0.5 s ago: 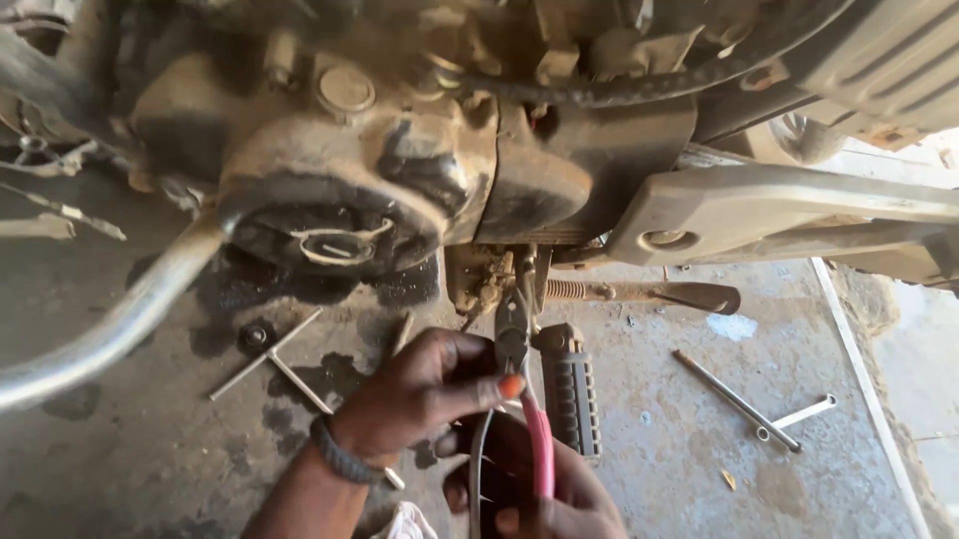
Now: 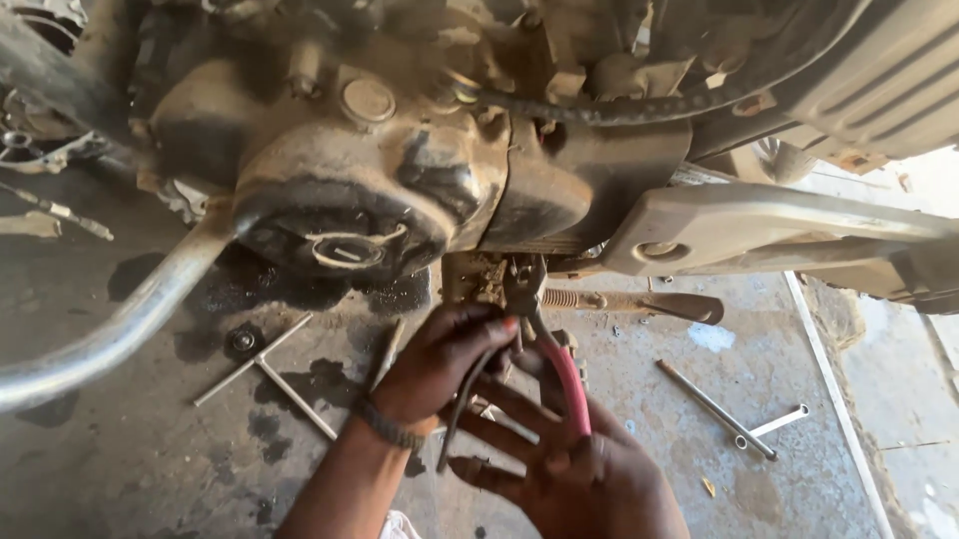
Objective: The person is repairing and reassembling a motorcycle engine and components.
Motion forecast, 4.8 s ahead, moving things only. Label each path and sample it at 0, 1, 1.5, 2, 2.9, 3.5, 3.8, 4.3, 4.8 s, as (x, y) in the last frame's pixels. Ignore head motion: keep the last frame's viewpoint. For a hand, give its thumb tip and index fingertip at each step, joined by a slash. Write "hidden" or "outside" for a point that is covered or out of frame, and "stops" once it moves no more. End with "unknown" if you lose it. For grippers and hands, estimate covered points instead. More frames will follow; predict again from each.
red-handled pliers: (524, 322) (529, 320) (532, 375) (510, 463) (509, 476) (613, 519) (618, 466) stops
small metal sleeve: hidden hidden hidden (504, 405) (458, 453) (475, 463) (472, 504) (546, 495) (630, 474)
left hand: (512, 333)/(515, 357) (509, 326)/(513, 344) (508, 402)/(508, 422) (423, 432)/(487, 424) (440, 464)/(450, 425) (462, 484)/(465, 458) (435, 518)/(444, 469) (447, 477)/(445, 491) (487, 506)/(488, 482)

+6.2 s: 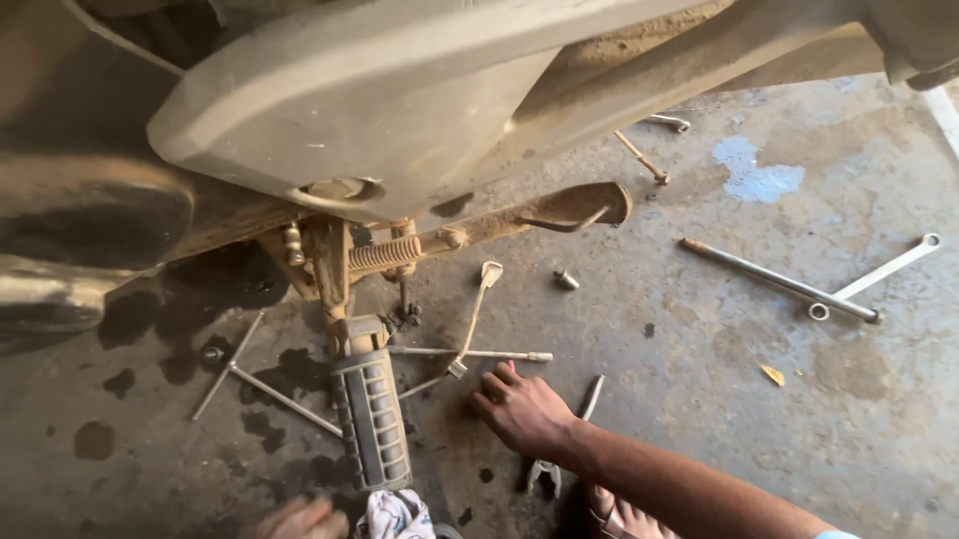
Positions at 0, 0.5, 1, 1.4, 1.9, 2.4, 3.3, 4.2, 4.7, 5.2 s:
bent gear shift lever: (463, 352) (462, 355) (552, 360) (562, 353) (559, 357) (563, 361) (553, 359) (555, 357) (544, 364) (515, 357)
small bolt: hidden (490, 423) (532, 392) (546, 383) hidden hidden hidden hidden hidden hidden
right hand: (490, 415)/(486, 401) (509, 425)/(509, 422) (548, 394)/(556, 387) (569, 385)/(575, 382) (560, 382)/(562, 381) (559, 386)/(564, 396) (556, 381)/(554, 386) (556, 379)/(557, 386) (552, 385)/(558, 383) (533, 369)/(531, 382)

